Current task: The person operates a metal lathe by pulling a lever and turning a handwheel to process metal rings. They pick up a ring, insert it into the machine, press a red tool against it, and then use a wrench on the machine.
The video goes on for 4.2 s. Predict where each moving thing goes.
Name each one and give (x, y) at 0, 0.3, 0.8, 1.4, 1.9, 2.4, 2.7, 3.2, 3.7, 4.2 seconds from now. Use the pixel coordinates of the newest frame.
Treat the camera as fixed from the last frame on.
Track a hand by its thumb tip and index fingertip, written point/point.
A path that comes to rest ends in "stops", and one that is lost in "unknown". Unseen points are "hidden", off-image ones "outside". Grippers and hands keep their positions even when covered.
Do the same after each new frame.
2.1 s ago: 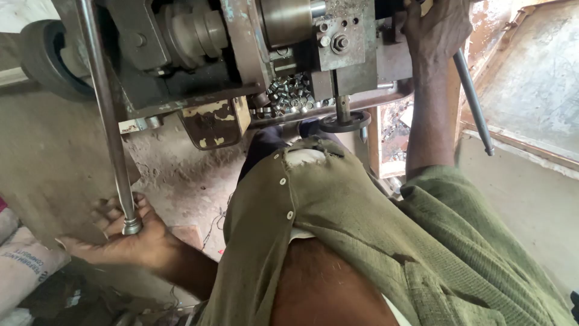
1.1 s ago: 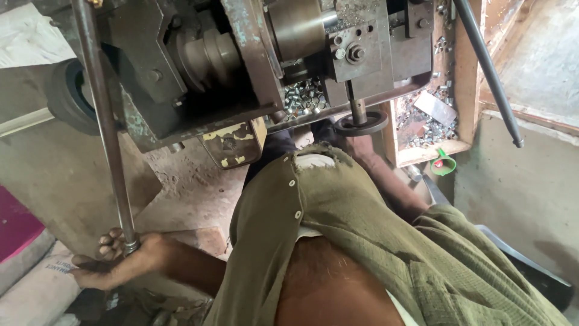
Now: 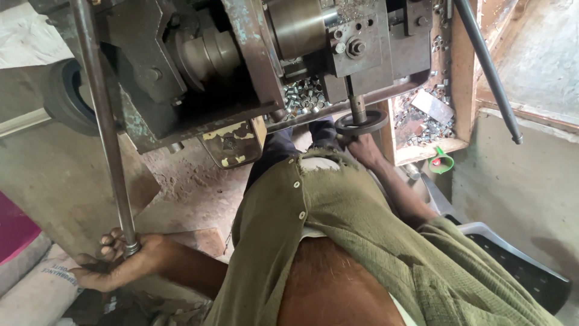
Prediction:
long steel lever: (106, 125) (104, 128) (106, 132) (107, 132) (107, 129) (104, 131) (115, 129) (119, 128) (109, 128) (111, 130)
left hand: (81, 279)/(71, 261) (81, 285)/(69, 267) (107, 255)/(76, 268) (100, 274)/(76, 268) (90, 282)/(75, 264) (102, 273)/(76, 270) (110, 260)/(99, 254) (109, 268)/(101, 251) (124, 252)/(78, 270) (109, 249)/(80, 268)
right hand: (344, 135)/(341, 134) (379, 124)/(366, 135) (401, 117)/(380, 138) (406, 110)/(390, 134) (394, 116)/(377, 140) (368, 141)/(359, 143) (364, 126)/(361, 121) (331, 129)/(333, 138) (360, 126)/(360, 121) (400, 119)/(378, 134)

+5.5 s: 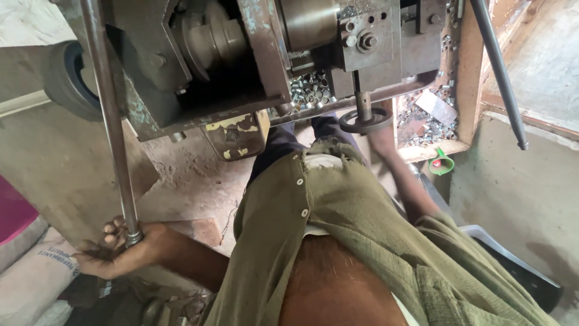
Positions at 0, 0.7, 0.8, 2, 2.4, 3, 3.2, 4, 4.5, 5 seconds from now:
left hand: (91, 268)/(76, 250) (111, 242)/(74, 264) (100, 254)/(71, 259) (83, 267)/(75, 245) (96, 264)/(75, 255) (114, 242)/(89, 252) (87, 265)/(86, 244) (76, 265)/(72, 244) (76, 265)/(81, 242) (131, 237)/(75, 253)
right hand: (363, 122)/(359, 125) (345, 135)/(342, 132) (364, 138)/(360, 133) (411, 111)/(391, 131) (366, 124)/(358, 137) (340, 137)/(336, 131) (357, 129)/(350, 124) (396, 115)/(377, 114) (411, 113)/(383, 119) (362, 127)/(360, 136)

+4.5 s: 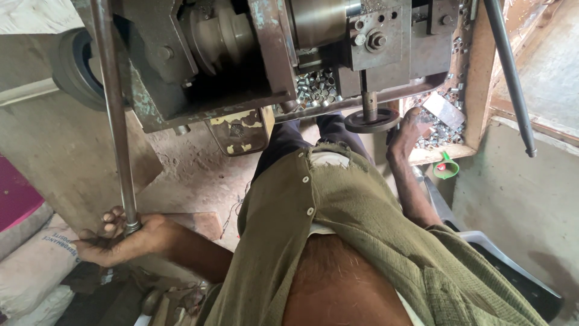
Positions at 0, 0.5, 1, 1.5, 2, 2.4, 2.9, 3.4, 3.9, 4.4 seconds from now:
long steel lever: (116, 113) (115, 114) (116, 115) (114, 116) (115, 114) (115, 115) (117, 114) (117, 111) (126, 107) (117, 106)
left hand: (81, 251)/(86, 229) (136, 226)/(80, 239) (113, 233)/(84, 240) (119, 237)/(74, 243) (99, 252)/(78, 240) (101, 252)/(78, 241) (88, 253)/(79, 229) (106, 246)/(82, 236) (93, 241)/(99, 221) (131, 222)/(75, 239)
right hand: (419, 113)/(390, 118) (368, 126)/(366, 135) (349, 142)/(345, 145) (360, 141)/(356, 143) (384, 122)/(370, 132) (418, 113)/(390, 124) (420, 109)/(392, 130) (350, 127)/(347, 128) (344, 125)/(347, 120) (380, 128)/(378, 124)

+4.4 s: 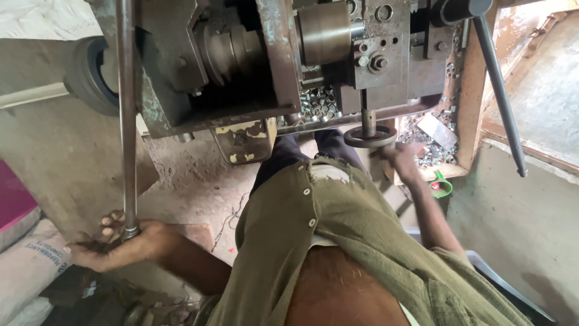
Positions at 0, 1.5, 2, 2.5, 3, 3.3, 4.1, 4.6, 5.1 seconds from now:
long steel lever: (128, 116) (134, 132) (124, 131) (121, 118) (122, 113) (122, 116) (115, 117) (112, 119) (122, 120)
left hand: (133, 232)/(74, 248) (85, 235)/(59, 225) (91, 229)/(73, 233) (123, 228)/(92, 249) (98, 252)/(74, 242) (109, 241)/(77, 241) (105, 252)/(76, 239) (86, 258)/(66, 245) (101, 255)/(98, 239)
right hand: (379, 147)/(377, 143) (409, 121)/(378, 126) (379, 141)/(371, 138) (350, 140)/(347, 135) (354, 153)/(352, 148) (404, 136)/(381, 142) (416, 128)/(385, 140) (351, 143)/(350, 150) (362, 141)/(359, 142)

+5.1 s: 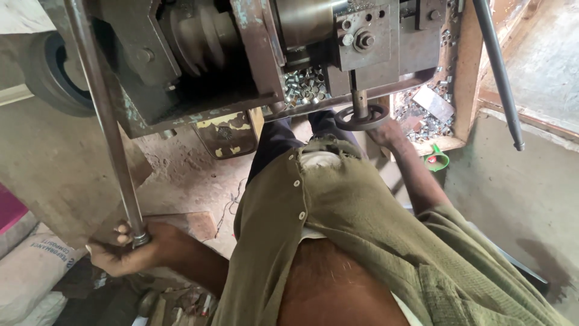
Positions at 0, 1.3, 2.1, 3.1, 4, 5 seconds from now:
long steel lever: (106, 118) (102, 120) (102, 119) (99, 122) (101, 121) (96, 124)
left hand: (103, 254)/(98, 239) (149, 233)/(76, 246) (137, 242)/(76, 244) (111, 242)/(70, 251) (79, 261)/(63, 243) (92, 257)/(69, 249)
right hand: (358, 120)/(355, 121) (412, 106)/(389, 131) (362, 124)/(357, 131) (347, 138)/(343, 140) (411, 110)/(385, 131) (360, 120)/(357, 124)

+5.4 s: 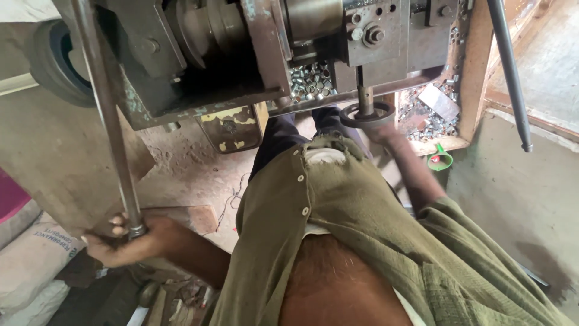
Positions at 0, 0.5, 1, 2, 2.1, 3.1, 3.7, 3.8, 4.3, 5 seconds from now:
left hand: (113, 222)/(90, 241) (122, 233)/(74, 235) (87, 255)/(72, 237) (98, 248)/(77, 234) (98, 233)/(73, 234) (78, 251)/(62, 230) (80, 249)/(64, 229) (79, 248)/(63, 228) (79, 248)/(63, 228) (149, 221)/(80, 236)
right hand: (354, 117)/(358, 122) (383, 120)/(380, 112) (410, 107)/(384, 106) (350, 126)/(346, 131) (348, 121)/(342, 118) (384, 120)/(379, 118) (416, 108)/(384, 112) (415, 109)/(384, 122) (420, 103)/(387, 118) (383, 136)/(372, 136)

